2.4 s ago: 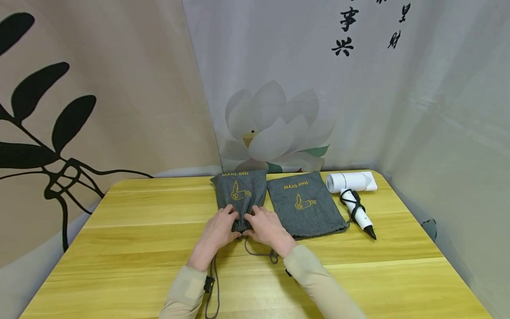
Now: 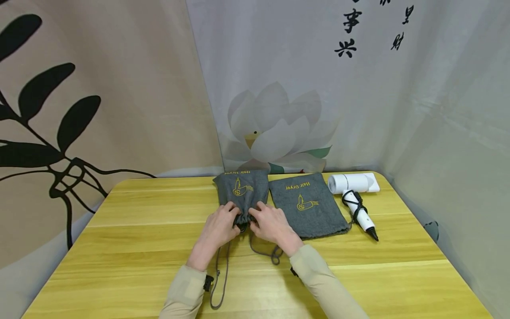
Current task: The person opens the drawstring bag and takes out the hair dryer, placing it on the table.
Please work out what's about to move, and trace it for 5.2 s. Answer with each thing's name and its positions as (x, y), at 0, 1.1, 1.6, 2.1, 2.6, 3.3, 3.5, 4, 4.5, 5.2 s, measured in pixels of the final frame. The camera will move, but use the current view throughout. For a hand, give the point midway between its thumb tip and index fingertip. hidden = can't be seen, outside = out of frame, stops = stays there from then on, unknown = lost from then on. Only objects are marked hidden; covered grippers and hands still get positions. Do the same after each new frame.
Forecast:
right hand: (246, 217) (251, 217) (253, 219) (251, 222) (253, 220) (257, 219) (258, 220) (262, 219) (263, 218) (267, 218)

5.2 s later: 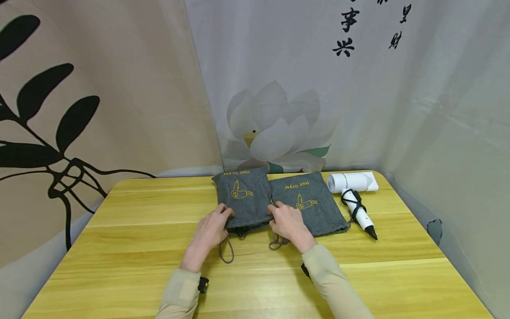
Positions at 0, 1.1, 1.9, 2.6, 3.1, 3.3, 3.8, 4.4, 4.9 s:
left hand: (226, 222) (224, 222) (221, 220) (222, 220) (221, 218) (224, 219) (244, 229) (233, 220) (229, 217)
right hand: (266, 218) (269, 215) (272, 214) (269, 217) (254, 213) (253, 206) (250, 199) (245, 201) (239, 204)

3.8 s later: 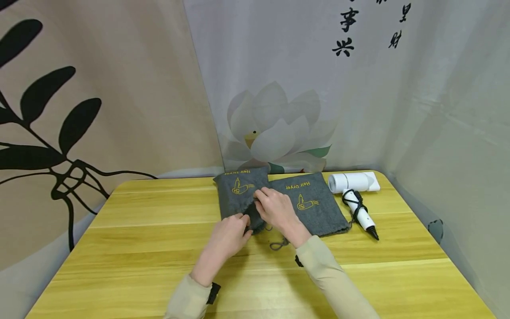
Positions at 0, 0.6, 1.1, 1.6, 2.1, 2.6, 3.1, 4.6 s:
gray drawstring bag: (243, 194) (242, 195) (242, 195) (240, 196) (240, 196) (243, 202) (243, 211) (246, 213)
pink hair dryer: (239, 223) (239, 223) (240, 221) (239, 222) (239, 224) (229, 229) (216, 234) (214, 228)
left hand: (244, 230) (234, 220) (230, 218) (233, 217) (234, 217) (230, 223) (218, 227) (212, 230)
right hand: (251, 200) (245, 201) (239, 205) (238, 203) (239, 205) (246, 199) (266, 188) (281, 191)

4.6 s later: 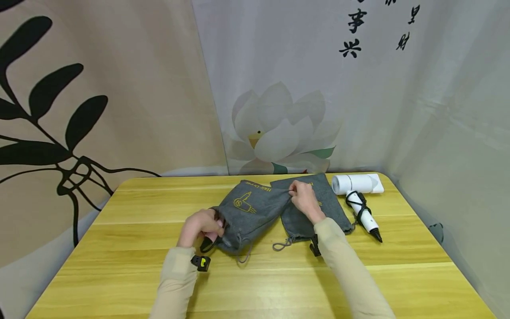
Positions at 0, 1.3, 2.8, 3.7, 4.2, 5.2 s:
left hand: (216, 228) (211, 232) (210, 232) (205, 234) (201, 236) (205, 233)
right hand: (285, 192) (281, 194) (253, 189) (267, 183) (271, 184) (267, 220)

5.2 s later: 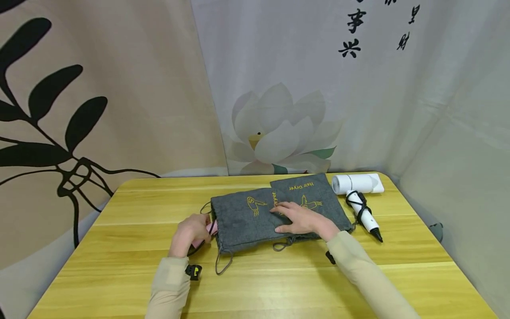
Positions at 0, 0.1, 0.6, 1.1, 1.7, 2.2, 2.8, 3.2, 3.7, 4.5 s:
left hand: (205, 234) (205, 235) (205, 233) (199, 232) (188, 235) (185, 239) (187, 240) (188, 240) (189, 239) (185, 247)
right hand: (268, 220) (268, 223) (269, 228) (268, 230) (268, 231) (268, 231) (268, 232) (262, 217) (254, 214) unknown

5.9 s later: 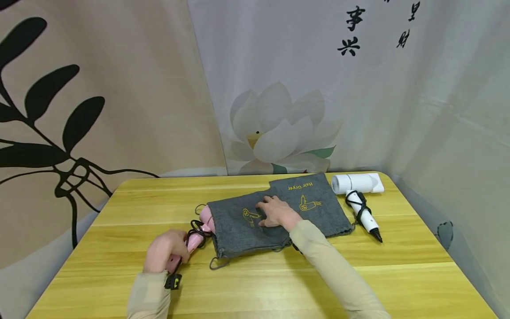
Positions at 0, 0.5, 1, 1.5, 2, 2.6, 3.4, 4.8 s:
gray drawstring bag: (248, 223) (247, 224) (246, 224) (245, 224) (245, 221) (250, 214) (241, 217) (242, 214)
pink hair dryer: (200, 229) (198, 229) (188, 229) (186, 227) (176, 226) (170, 222) (166, 206) (174, 202)
left hand: (181, 253) (178, 256) (165, 256) (165, 252) (155, 252) (149, 251) (154, 237) (160, 229)
right hand: (252, 215) (252, 215) (251, 215) (236, 227) (238, 232) (244, 224) stops

